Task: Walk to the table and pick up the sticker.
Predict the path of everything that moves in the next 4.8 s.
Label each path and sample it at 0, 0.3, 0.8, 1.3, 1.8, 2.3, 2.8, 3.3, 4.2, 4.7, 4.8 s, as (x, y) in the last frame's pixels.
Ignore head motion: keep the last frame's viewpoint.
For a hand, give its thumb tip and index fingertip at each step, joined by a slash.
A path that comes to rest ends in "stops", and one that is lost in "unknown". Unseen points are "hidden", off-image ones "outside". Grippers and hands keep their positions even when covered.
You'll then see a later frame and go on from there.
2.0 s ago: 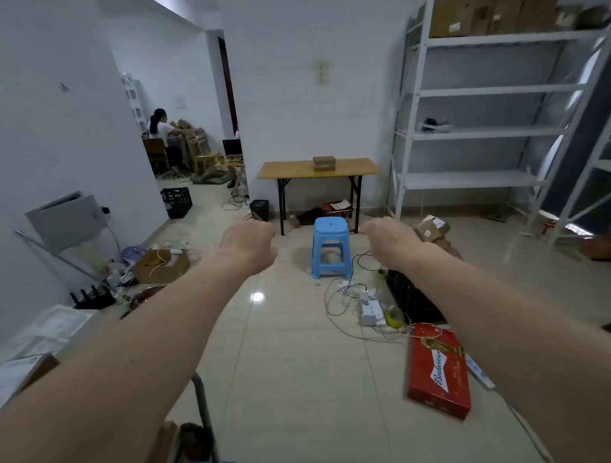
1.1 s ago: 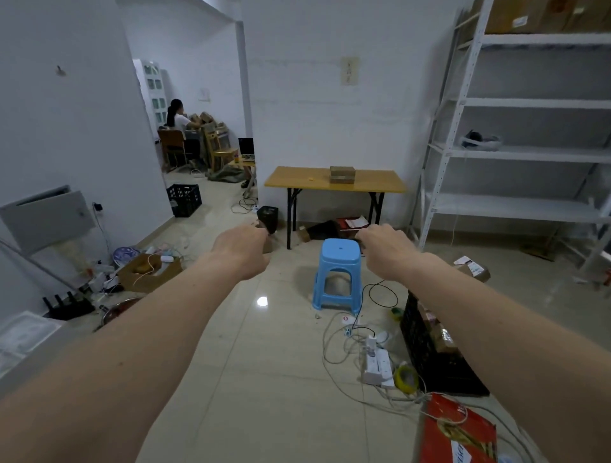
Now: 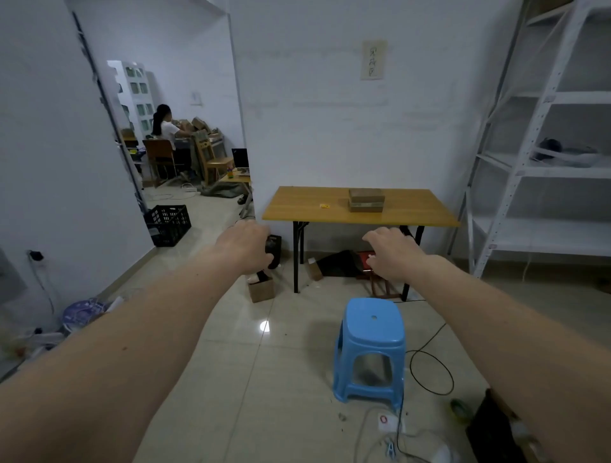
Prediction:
left hand: (270, 252)/(266, 233) (278, 222)/(275, 207) (275, 182)/(275, 175) (293, 174)/(293, 167) (322, 163)/(322, 158) (339, 159)/(340, 156) (340, 159)/(340, 157) (355, 181)/(354, 179) (343, 209)/(341, 205) (331, 211)/(330, 208) (327, 210)/(327, 208)
right hand: (371, 256)/(366, 238) (347, 223)/(345, 212) (322, 186)/(324, 178) (326, 178)/(327, 170) (349, 169)/(352, 163) (360, 163)/(362, 159) (358, 161)/(357, 157) (368, 182)/(367, 179) (354, 208)/(352, 205) (338, 212)/(336, 209) (334, 211)/(333, 208)

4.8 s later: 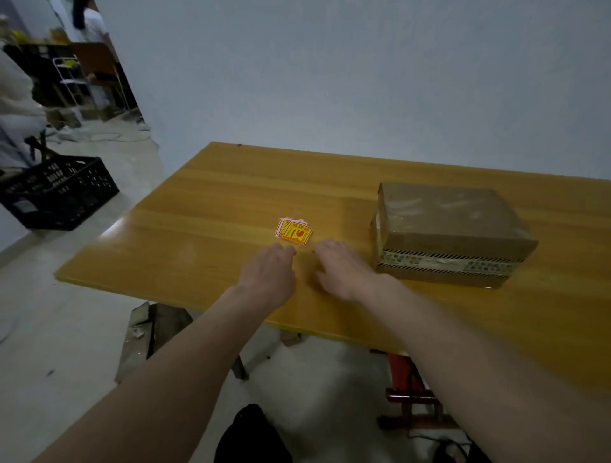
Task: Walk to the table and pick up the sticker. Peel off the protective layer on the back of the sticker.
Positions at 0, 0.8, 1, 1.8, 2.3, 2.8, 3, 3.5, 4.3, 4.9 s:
yellow and red fragile sticker: (296, 233) (290, 231) (292, 233) (402, 300) (425, 289) (430, 282) (427, 283) (428, 293) (428, 296) (423, 288)
left hand: (288, 268)/(292, 253) (276, 268)/(275, 263) (274, 268)/(274, 262) (395, 302)/(399, 301) (406, 298)/(419, 293) (427, 304)/(436, 272) (425, 299)/(421, 267) (418, 299)/(419, 293) (417, 298)/(419, 292) (418, 299)/(421, 279)
right hand: (316, 271)/(315, 252) (311, 234)/(304, 231) (315, 235)/(307, 231) (419, 297)/(411, 290) (428, 290)/(430, 309) (434, 292)/(437, 303) (434, 293)/(437, 302) (431, 296)/(432, 303) (426, 301)/(435, 297) (436, 299)/(429, 293)

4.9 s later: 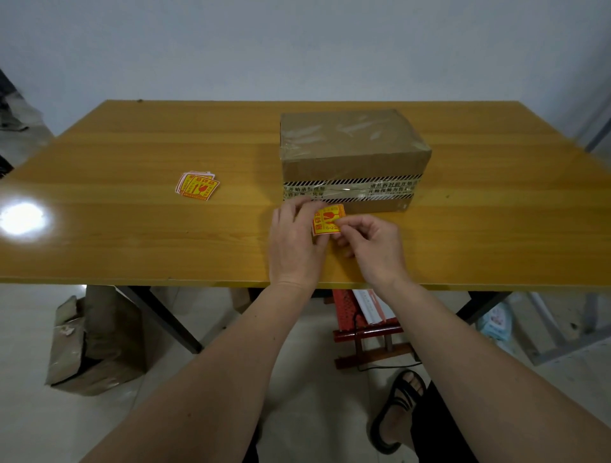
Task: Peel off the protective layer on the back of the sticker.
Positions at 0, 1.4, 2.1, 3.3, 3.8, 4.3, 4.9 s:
yellow and red fragile sticker: (328, 219) (334, 225) (333, 224) (333, 231) (329, 225) (332, 232) (333, 230)
left hand: (325, 231)/(325, 209) (321, 228)/(328, 224) (324, 228)/(329, 222) (327, 235)/(331, 230) (322, 234)/(325, 226) stops
right hand: (341, 227)/(333, 222) (333, 232)/(335, 222) (340, 215)/(331, 232) (335, 230)/(330, 237) (335, 220)/(329, 230) (334, 226)/(334, 238) (335, 221)/(334, 233)

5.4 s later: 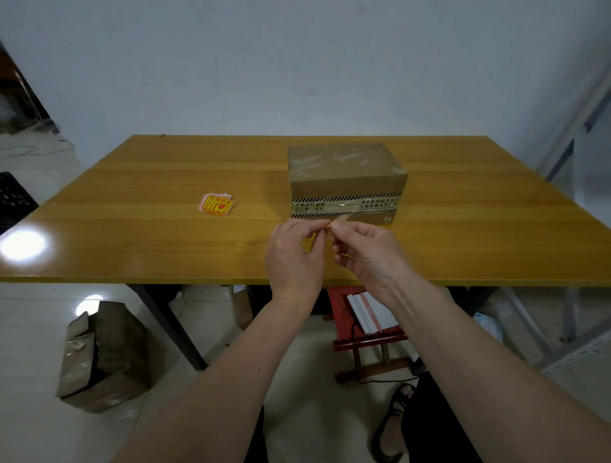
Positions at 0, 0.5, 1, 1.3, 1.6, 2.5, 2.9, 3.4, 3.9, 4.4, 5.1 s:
yellow and red fragile sticker: (331, 224) (333, 223) (325, 226) (330, 225) (329, 227) (327, 232) (327, 230) (323, 235) (323, 241) stops
left hand: (326, 230)/(330, 221) (324, 230)/(330, 220) (320, 230)/(324, 222) (322, 232)/(326, 223) (320, 235)/(326, 226) (323, 235)/(324, 231) (320, 236)/(324, 233) (318, 240)/(319, 237) (318, 244)/(323, 239) (321, 245)/(324, 235) (312, 249)/(321, 240)
right hand: (328, 226)/(329, 232) (326, 225)/(327, 231) (323, 222)/(324, 230) (321, 229)/(325, 234) (321, 229)/(323, 234) (322, 237)/(324, 237) (319, 233)/(324, 237) (318, 239)/(322, 239) (319, 243)/(327, 245) (323, 233)/(322, 241) (320, 246)/(321, 248)

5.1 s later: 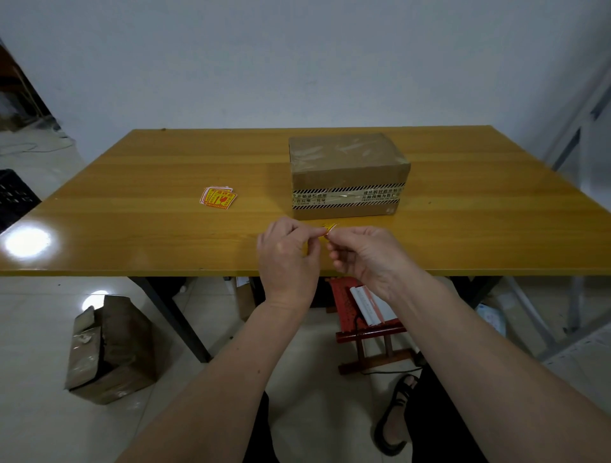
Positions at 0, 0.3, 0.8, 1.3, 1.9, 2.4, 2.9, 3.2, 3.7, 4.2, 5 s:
yellow and red fragile sticker: (328, 229) (321, 228) (323, 232) (328, 234) (328, 229) (328, 227) (328, 230) (328, 230) (331, 231) (341, 217) (337, 219)
left hand: (315, 239)/(324, 231) (312, 239)/(321, 233) (318, 241)/(322, 244) (322, 238)/(326, 232) (325, 230)/(331, 223) (326, 226)/(332, 218) (328, 233)/(335, 224) (327, 233)/(333, 225) (329, 231)/(333, 225) (334, 232)/(340, 221) (333, 232)/(339, 231)
right hand: (323, 236)/(323, 238) (322, 237)/(324, 240) (327, 243)/(336, 241) (324, 234)/(326, 238) (327, 232)/(325, 236) (326, 224)/(328, 230) (326, 227)/(329, 232) (327, 228)/(329, 231) (330, 226)/(335, 233) (333, 223)/(335, 235) (332, 231)/(338, 241)

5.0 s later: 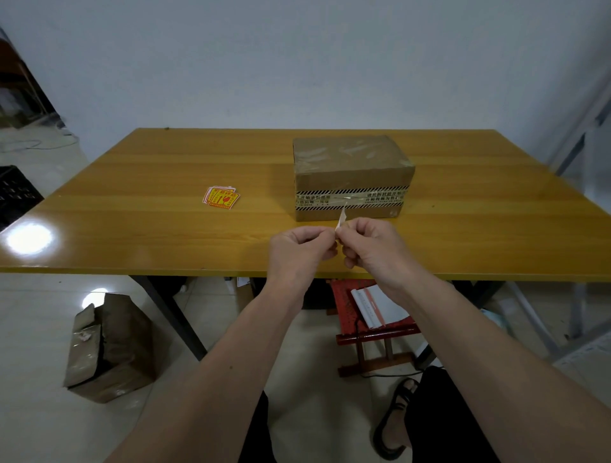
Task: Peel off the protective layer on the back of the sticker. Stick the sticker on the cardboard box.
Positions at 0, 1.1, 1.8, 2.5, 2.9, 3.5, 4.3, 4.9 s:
yellow and red fragile sticker: (341, 221) (241, 203) (254, 193) (323, 138) (338, 127) (356, 121) (372, 130) (372, 157)
white sticker backing paper: (342, 219) (293, 226) (269, 239) (269, 239) (269, 239) (269, 239) hidden hidden
left hand: (337, 234)/(342, 233) (230, 216)/(228, 221) (242, 204)/(238, 202) (305, 154)/(305, 155) (319, 143)/(318, 144) (356, 136)/(359, 136) (349, 126)/(347, 125) (355, 142)/(357, 139)
right hand: (335, 233)/(341, 243) (301, 231)/(301, 242) (287, 208)/(288, 214) (344, 145)/(341, 155) (352, 140)/(358, 145) (356, 130)/(361, 137) (387, 137)/(384, 144) (384, 154)/(388, 165)

